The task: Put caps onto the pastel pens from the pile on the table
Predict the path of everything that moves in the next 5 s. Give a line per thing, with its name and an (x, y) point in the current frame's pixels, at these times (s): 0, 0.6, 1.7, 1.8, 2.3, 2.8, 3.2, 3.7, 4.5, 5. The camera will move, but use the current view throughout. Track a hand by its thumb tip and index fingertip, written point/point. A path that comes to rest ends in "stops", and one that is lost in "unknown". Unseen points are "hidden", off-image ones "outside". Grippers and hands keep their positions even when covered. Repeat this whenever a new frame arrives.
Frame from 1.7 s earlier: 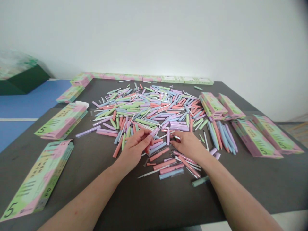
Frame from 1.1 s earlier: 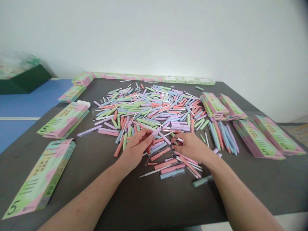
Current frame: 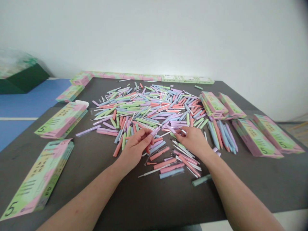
purple pen cap section: (179, 132) (176, 136) (198, 125) (199, 126) (186, 132) (203, 126) (190, 138) (207, 125) (193, 132) (195, 130)
white ink refill: (184, 132) (178, 135) (201, 123) (202, 124) (189, 131) (206, 124) (192, 136) (210, 123) (195, 130) (199, 126)
left hand: (154, 135)/(155, 140) (154, 135)/(154, 140) (155, 136)/(155, 140) (154, 136)/(155, 140) (155, 137)/(156, 140) (155, 136)/(156, 140) (156, 137)/(156, 140) (156, 137)/(157, 140) (156, 137)/(156, 141) (160, 139)/(159, 143)
right hand: (178, 133)/(178, 135) (174, 136)/(171, 136) (191, 128)/(189, 130) (192, 130)/(190, 132) (185, 135)/(185, 136) (196, 131)/(194, 132) (188, 146)/(187, 145) (200, 130)/(196, 131) (193, 137)/(191, 138) (185, 136)/(184, 139)

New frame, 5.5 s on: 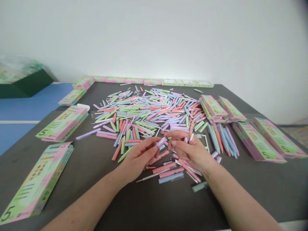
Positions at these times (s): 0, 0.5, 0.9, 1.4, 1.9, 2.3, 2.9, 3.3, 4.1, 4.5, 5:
purple pen barrel: (160, 144) (153, 145) (147, 140) (145, 141) (147, 142) (148, 143) (152, 147) (151, 144) (150, 142) (154, 151) (154, 151)
purple pen cap section: (186, 141) (177, 145) (173, 149) (172, 159) (173, 162) (173, 163) (171, 162) (169, 160) (173, 153) (174, 149) (175, 150)
white ink refill: (191, 138) (182, 143) (181, 156) (187, 172) (187, 171) (187, 172) (180, 166) (182, 168) (177, 165) (172, 153) (167, 141)
left hand: (161, 147)/(164, 143) (163, 150)/(162, 149) (156, 142)/(155, 148) (154, 143)/(154, 146) (156, 146)/(155, 150) (157, 147)/(156, 151) (163, 152)/(162, 155) (162, 149)/(160, 153) (163, 150)/(163, 147) (166, 154)/(162, 156) (163, 152)/(164, 155)
right hand: (171, 143)/(166, 137) (163, 147)/(162, 146) (168, 140)/(160, 144) (165, 151)/(162, 162) (165, 154)/(164, 165) (164, 155)/(164, 167) (165, 150)/(167, 162) (163, 155)/(165, 161) (161, 149)/(160, 159) (170, 135)/(166, 142) (172, 134)/(165, 137)

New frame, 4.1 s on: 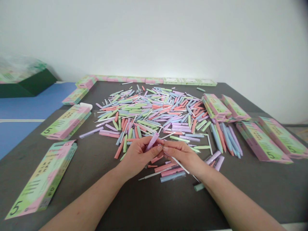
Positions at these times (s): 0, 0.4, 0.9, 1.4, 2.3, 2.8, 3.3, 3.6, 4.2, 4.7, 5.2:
purple pen barrel: (153, 141) (156, 149) (156, 150) (156, 150) (156, 146) stops
purple pen cap section: (175, 152) (176, 148) (178, 149) (189, 143) (211, 133) (192, 138) (191, 138) (190, 138) (190, 140) (198, 132) (203, 132)
white ink refill: (180, 164) (174, 152) (170, 140) (171, 141) (183, 132) (171, 138) stops
left hand: (165, 148)/(165, 146) (168, 153)/(164, 155) (165, 151)/(166, 154) (164, 152)/(166, 155) (161, 146)/(166, 146) (164, 148)/(167, 143) stops
right hand: (163, 148)/(162, 158) (172, 134)/(168, 141) (174, 133)/(167, 136) (178, 131)/(175, 132) (198, 123)/(195, 126) (179, 132)/(176, 133) (177, 133)/(175, 134) (175, 133)/(174, 135) (189, 130)/(179, 131) (210, 115)/(204, 125) (216, 114)/(208, 122)

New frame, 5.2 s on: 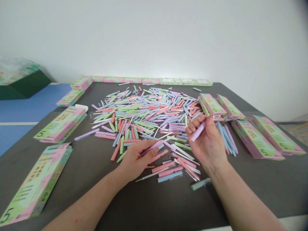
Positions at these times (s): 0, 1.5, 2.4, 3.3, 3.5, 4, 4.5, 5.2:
purple pen cap section: (198, 132) (170, 140) (175, 140) (170, 142) (173, 140) (171, 142) stops
right hand: (210, 114)/(203, 122) (176, 134)/(173, 136) (172, 145)/(171, 141) (169, 143)/(168, 144) (170, 148)/(169, 135) (171, 140)/(175, 150) (171, 140)/(175, 148) (170, 141)/(174, 150)

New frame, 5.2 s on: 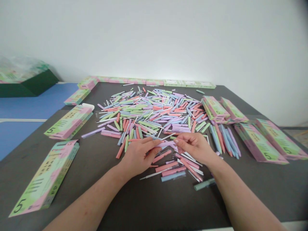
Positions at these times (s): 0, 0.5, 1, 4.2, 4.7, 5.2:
left hand: (159, 148)/(163, 144) (159, 148)/(163, 144) (154, 139)/(156, 140) (146, 138)/(144, 130) unknown
right hand: (174, 141)/(178, 150) (173, 145)/(171, 141) (173, 140)/(174, 139) (218, 137)/(224, 134) (210, 128)/(203, 129) (205, 124)/(202, 123)

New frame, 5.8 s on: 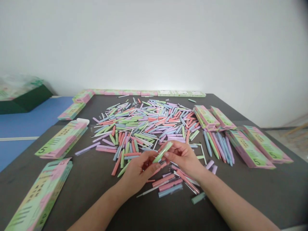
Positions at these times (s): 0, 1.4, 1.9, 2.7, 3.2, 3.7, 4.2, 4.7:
green pen barrel: (163, 153) (129, 141) (139, 149) (150, 174) (145, 159) (143, 150) stops
left hand: (159, 165)/(160, 158) (134, 143)/(134, 143) (143, 154)/(144, 156) (150, 179)/(149, 183) (152, 159)/(152, 161) (146, 153)/(147, 156) stops
right hand: (164, 156)/(162, 154) (172, 154)/(171, 156) (173, 151)/(170, 149) (173, 147)/(171, 143) (187, 136)/(186, 135) (181, 134)/(175, 134) (167, 143)/(162, 141) (182, 140)/(177, 136)

